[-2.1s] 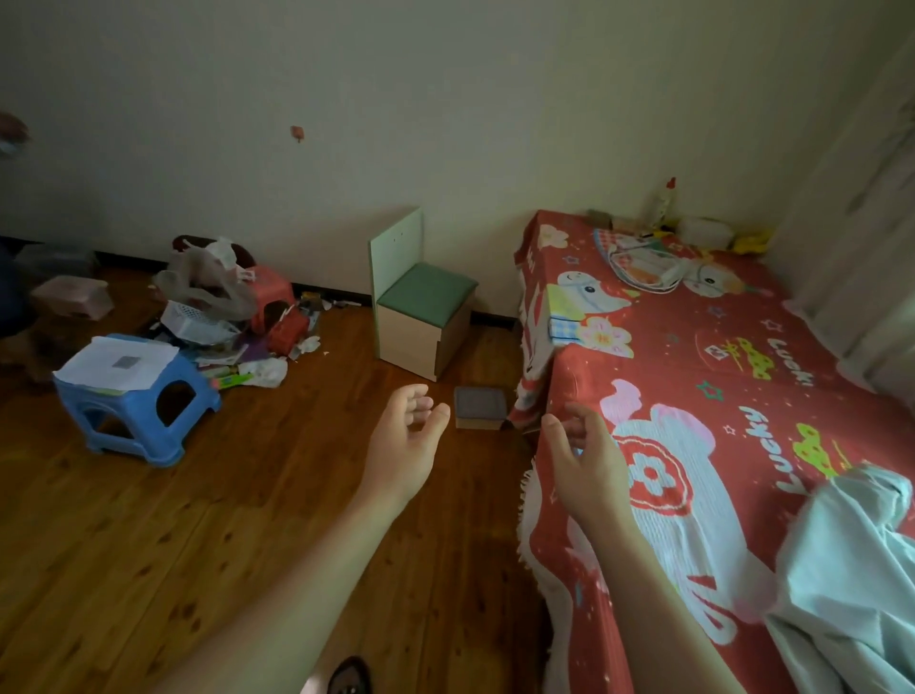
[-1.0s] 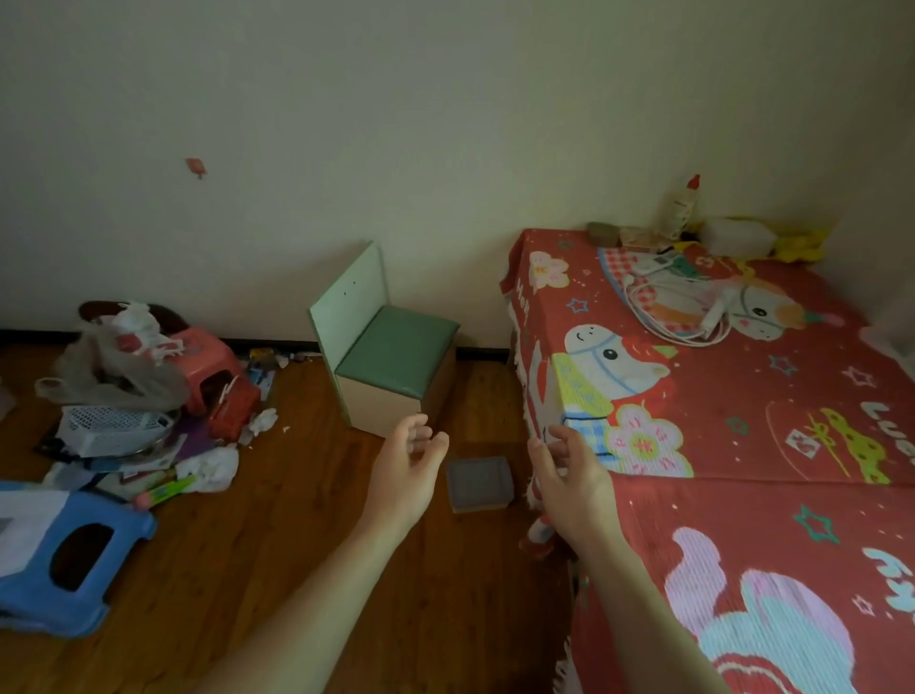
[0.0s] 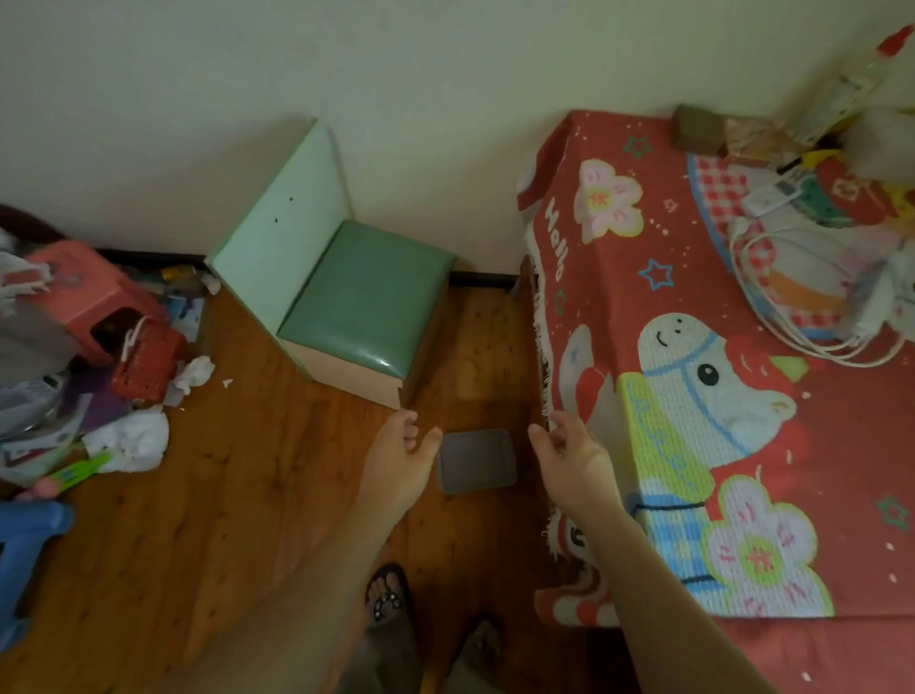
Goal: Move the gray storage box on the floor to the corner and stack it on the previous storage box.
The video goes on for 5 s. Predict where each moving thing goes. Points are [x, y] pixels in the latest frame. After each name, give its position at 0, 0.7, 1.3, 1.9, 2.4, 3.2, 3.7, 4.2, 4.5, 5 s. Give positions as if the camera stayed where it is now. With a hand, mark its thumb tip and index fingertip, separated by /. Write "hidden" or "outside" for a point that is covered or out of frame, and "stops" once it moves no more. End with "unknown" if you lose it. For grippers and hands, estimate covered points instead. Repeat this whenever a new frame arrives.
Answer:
white storage box with gray lid: [478, 461] [478, 461] [472, 459] [464, 450] [457, 401] [469, 178] outside outside outside hidden
left hand: [435, 424]/[416, 409] [456, 439]/[430, 429] [467, 462]/[440, 443] [459, 453]/[430, 434] [441, 398]/[406, 380] [409, 121]/[358, 114] outside outside outside unknown
right hand: [535, 422]/[550, 409] [486, 432]/[503, 424] [481, 450]/[507, 438] [475, 444]/[505, 428] [479, 389]/[512, 370] [540, 127]/[585, 112] outside outside unknown

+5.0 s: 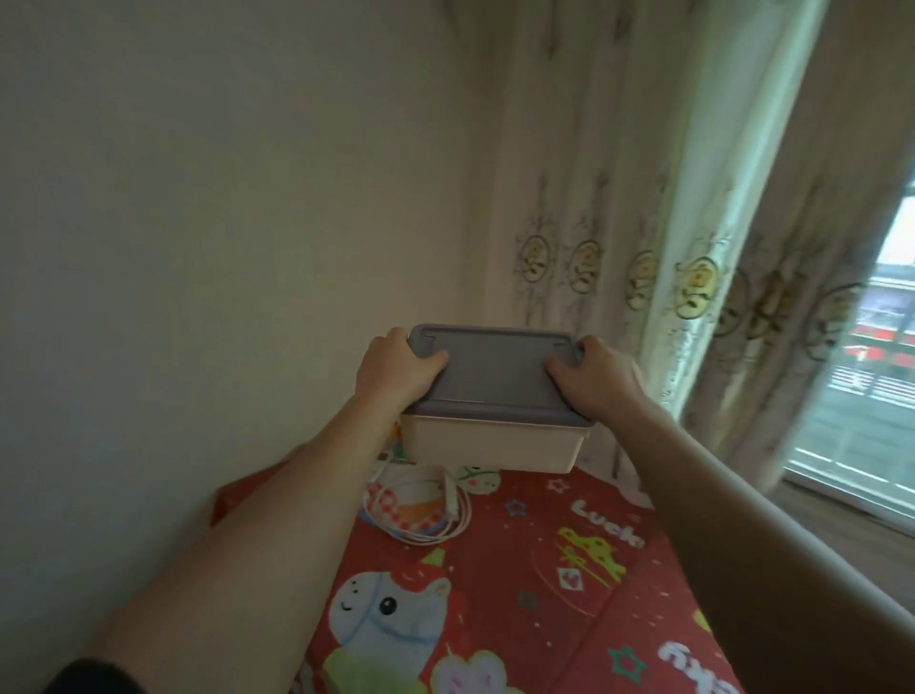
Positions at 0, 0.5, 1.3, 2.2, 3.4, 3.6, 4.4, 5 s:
white storage box with gray lid: [496, 392] [817, 474] hidden hidden hidden hidden hidden hidden
left hand: [445, 349]/[409, 345] [749, 404]/[697, 388] outside unknown
right hand: [549, 352]/[578, 346] outside unknown

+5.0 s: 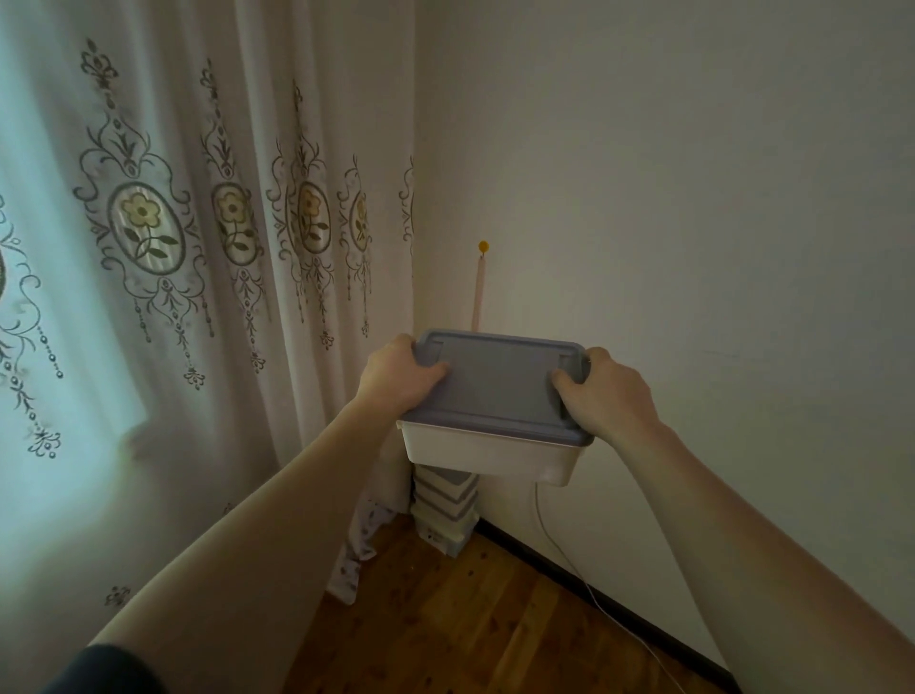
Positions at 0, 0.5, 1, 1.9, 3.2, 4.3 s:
white storage box with gray lid: [496, 401] [489, 350] [482, 328] [452, 346] [448, 437] [446, 444]
left hand: [445, 358]/[416, 346] [457, 325]/[434, 317] [453, 309]/[435, 302] [434, 333]/[430, 329] [434, 420]/[430, 413] [432, 428]/[429, 420]
right hand: [556, 367]/[582, 361] [530, 327]/[549, 324] [513, 309]/[528, 308] [475, 339]/[495, 338] [465, 431]/[483, 429] [464, 438]/[479, 440]

